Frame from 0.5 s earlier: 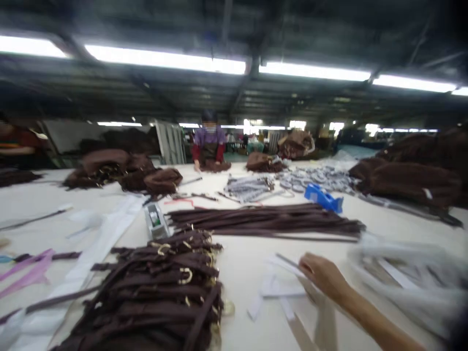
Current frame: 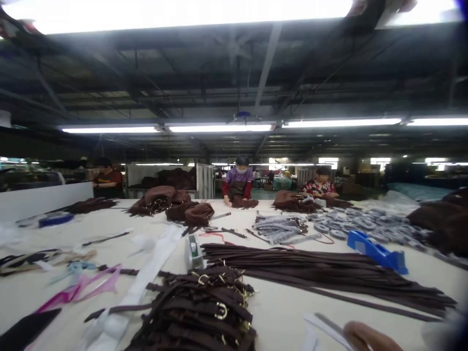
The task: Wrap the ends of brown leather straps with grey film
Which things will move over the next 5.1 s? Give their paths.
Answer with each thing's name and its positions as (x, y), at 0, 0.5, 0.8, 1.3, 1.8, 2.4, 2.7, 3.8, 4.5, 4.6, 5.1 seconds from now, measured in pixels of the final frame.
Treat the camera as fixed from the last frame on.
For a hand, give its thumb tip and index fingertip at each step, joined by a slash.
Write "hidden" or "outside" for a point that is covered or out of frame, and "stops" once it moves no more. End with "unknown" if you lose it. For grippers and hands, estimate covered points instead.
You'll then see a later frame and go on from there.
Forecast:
tan and white paper strip: (338, 331) outside outside outside outside hidden hidden outside outside outside outside
right hand: (342, 329)/(346, 341) outside outside outside outside unknown

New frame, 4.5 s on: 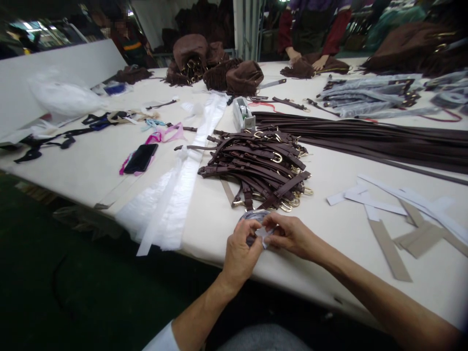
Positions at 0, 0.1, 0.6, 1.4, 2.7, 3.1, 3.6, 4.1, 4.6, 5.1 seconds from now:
coiled strap wrapped in grey film: (256, 226) (256, 228) (255, 228) (257, 225) (257, 227) (271, 225) (267, 212) (236, 192) (224, 177) (223, 178)
tan and white paper strip: (262, 235) (262, 237) (264, 241) (271, 247) (266, 240) (262, 232) (264, 224) (233, 194) (227, 187) (230, 187)
left hand: (262, 239)/(263, 227) (261, 239)/(259, 221) (262, 245)/(262, 238) (261, 244)/(269, 244) (265, 245)/(267, 239) (263, 235)/(257, 227) (275, 227)/(271, 227) (243, 195)/(244, 192) (232, 187)/(235, 192) (235, 188)/(237, 190)
right hand: (266, 239)/(265, 232) (264, 238)/(262, 234) (267, 237)/(267, 242) (276, 242)/(272, 247) (271, 247)/(275, 251) (272, 236)/(266, 237) (274, 220)/(269, 226) (242, 169)/(245, 185) (228, 180)/(234, 186) (234, 182)/(238, 188)

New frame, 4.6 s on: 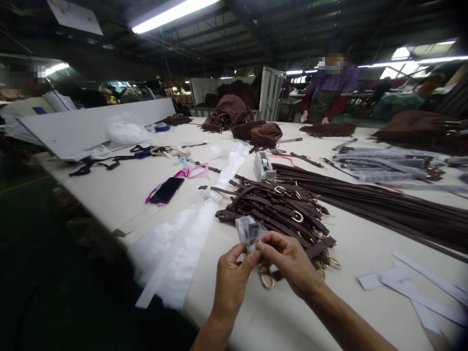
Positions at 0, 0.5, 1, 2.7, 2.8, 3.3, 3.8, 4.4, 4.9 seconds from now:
coiled strap wrapped in grey film: (250, 236) (249, 237) (250, 240) (228, 220) (228, 220) (251, 230) (257, 236) (248, 249) (259, 244)
tan and white paper strip: (252, 248) (255, 249) (253, 251) (226, 228) (226, 225) (251, 238) (257, 250) (246, 260) (257, 253)
left hand: (258, 250)/(259, 253) (260, 252)/(260, 251) (259, 254)/(256, 248) (226, 223)/(231, 228) (228, 223)/(233, 228) (252, 237)/(255, 239) (261, 252)/(264, 248) (245, 255)/(250, 251) (257, 254)/(259, 246)

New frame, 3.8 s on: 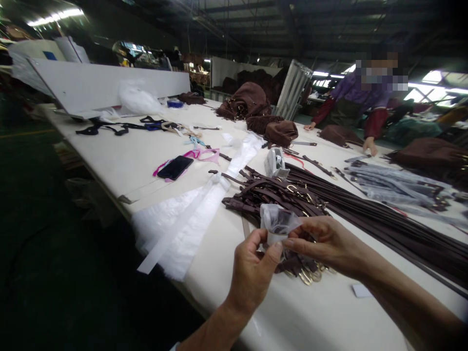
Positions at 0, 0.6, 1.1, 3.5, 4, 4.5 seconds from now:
coiled strap wrapped in grey film: (277, 226) (270, 236) (283, 234) hidden (243, 204) (265, 215)
tan and white paper strip: (276, 239) (266, 246) (280, 242) hidden (243, 207) (264, 224)
left hand: (281, 242)/(282, 239) (267, 242)/(269, 239) (280, 242)/(279, 236) unknown
right hand: (284, 246)/(296, 251) (282, 250)/(278, 247) (301, 250)/(298, 257) (287, 157)/(287, 159) (286, 167)/(287, 172) (274, 230)/(281, 240)

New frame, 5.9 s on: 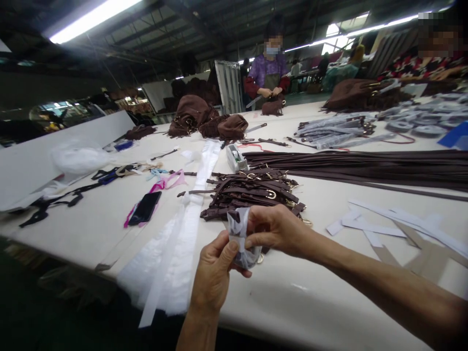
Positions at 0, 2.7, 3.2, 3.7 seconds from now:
long brown leather strap: hidden hidden (350, 143) (314, 150)
right hand: (242, 243)/(251, 236) (347, 151)/(347, 149) (348, 144)/(345, 148) (337, 158)/(326, 158)

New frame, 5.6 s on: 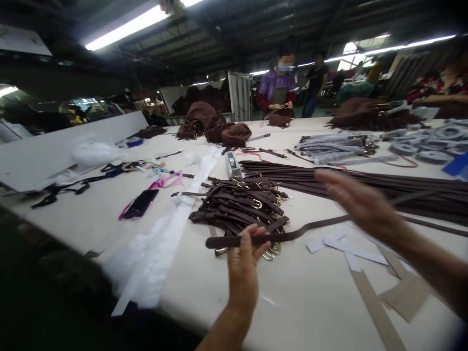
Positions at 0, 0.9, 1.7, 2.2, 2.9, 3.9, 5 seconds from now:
long brown leather strap: (307, 227) (383, 197) (388, 230) (393, 228) (382, 234) (361, 245) (339, 241)
short brown strap with gold buckle: hidden (272, 209) (240, 269) (246, 287) (256, 264) (273, 243) (295, 267)
left hand: (244, 232)/(254, 227) (276, 212)/(280, 213) (253, 243)/(271, 266) (256, 269)/(273, 277) (270, 250)/(267, 262) (289, 243)/(284, 242) (307, 264)/(314, 265)

